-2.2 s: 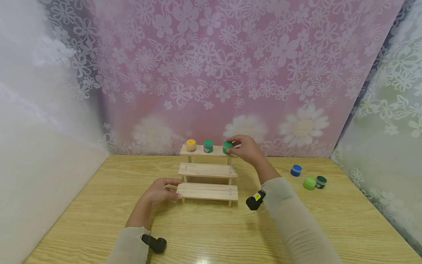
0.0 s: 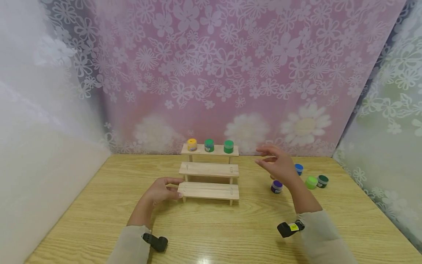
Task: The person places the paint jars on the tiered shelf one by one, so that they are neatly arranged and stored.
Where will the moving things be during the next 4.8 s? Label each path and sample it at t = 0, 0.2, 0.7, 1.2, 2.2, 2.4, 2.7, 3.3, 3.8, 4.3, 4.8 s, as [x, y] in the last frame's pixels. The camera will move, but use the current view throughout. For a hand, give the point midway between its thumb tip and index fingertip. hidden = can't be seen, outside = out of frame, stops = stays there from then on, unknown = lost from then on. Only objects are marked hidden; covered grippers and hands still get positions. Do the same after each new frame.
purple paint jar: [277, 187] [277, 187] [277, 187] [277, 187] [277, 187] [277, 187] [277, 187] [274, 187] [264, 182] [259, 177] [250, 171]
right hand: [259, 155] [263, 156] [273, 162] [280, 171] [281, 181] [281, 182] [280, 183] [277, 184] [269, 179] [263, 175] [255, 169]

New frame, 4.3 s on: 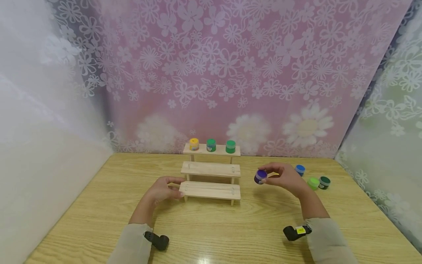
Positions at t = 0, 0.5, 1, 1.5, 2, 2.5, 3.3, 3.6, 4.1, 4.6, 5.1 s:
purple paint jar: [260, 177] [252, 171] [241, 168] [229, 165] [219, 162] [208, 162] [196, 163] [193, 164] stops
right hand: [264, 175] [257, 169] [245, 167] [233, 163] [222, 160] [211, 159] [199, 161] [196, 163] [195, 162] [201, 161] [208, 161]

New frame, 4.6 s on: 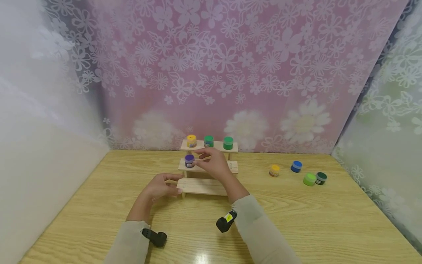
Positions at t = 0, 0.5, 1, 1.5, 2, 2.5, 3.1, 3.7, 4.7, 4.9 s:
right hand: [199, 157] [205, 158] [214, 159] [222, 162] [233, 165] [241, 166] [258, 165] [270, 166] [278, 168] [278, 167]

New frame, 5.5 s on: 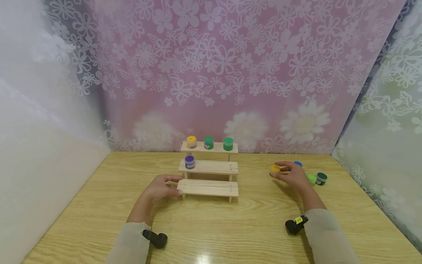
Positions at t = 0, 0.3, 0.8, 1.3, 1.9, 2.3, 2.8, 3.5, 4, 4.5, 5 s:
yellow paint jar: [275, 169] [275, 170] [274, 171] [270, 171] [267, 170] [263, 168] [258, 164] [243, 161] [233, 160] [223, 159] [216, 162]
right hand: [277, 168] [276, 168] [275, 170] [272, 170] [268, 169] [264, 168] [259, 165] [246, 162] [236, 160] [227, 158] [219, 161]

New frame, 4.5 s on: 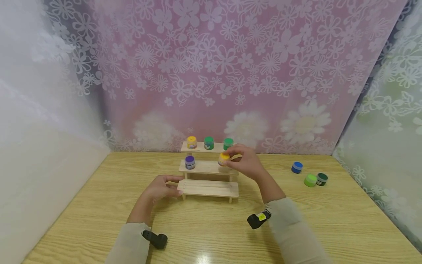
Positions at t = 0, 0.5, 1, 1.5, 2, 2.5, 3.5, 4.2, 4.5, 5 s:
yellow paint jar: [224, 159] [216, 162] [211, 164] stops
right hand: [227, 159] [219, 161] [214, 163] [212, 163] [219, 162] [228, 164] [251, 164] [273, 166] [282, 167] [296, 170]

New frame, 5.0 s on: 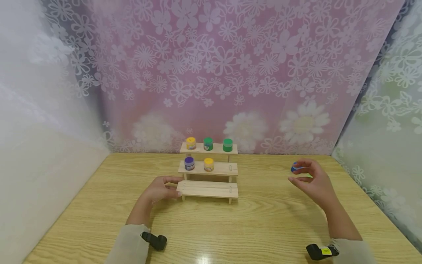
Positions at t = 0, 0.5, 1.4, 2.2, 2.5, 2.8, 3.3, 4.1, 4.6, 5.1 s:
lime green paint jar: [310, 181] [310, 181] [310, 181] [309, 180] [305, 182] [302, 181] [297, 181] [286, 176] [279, 172] [270, 170]
right hand: [296, 170] [309, 174] [318, 177] [314, 179] [310, 179] [306, 179] [301, 178] [290, 173] [283, 169] [275, 168]

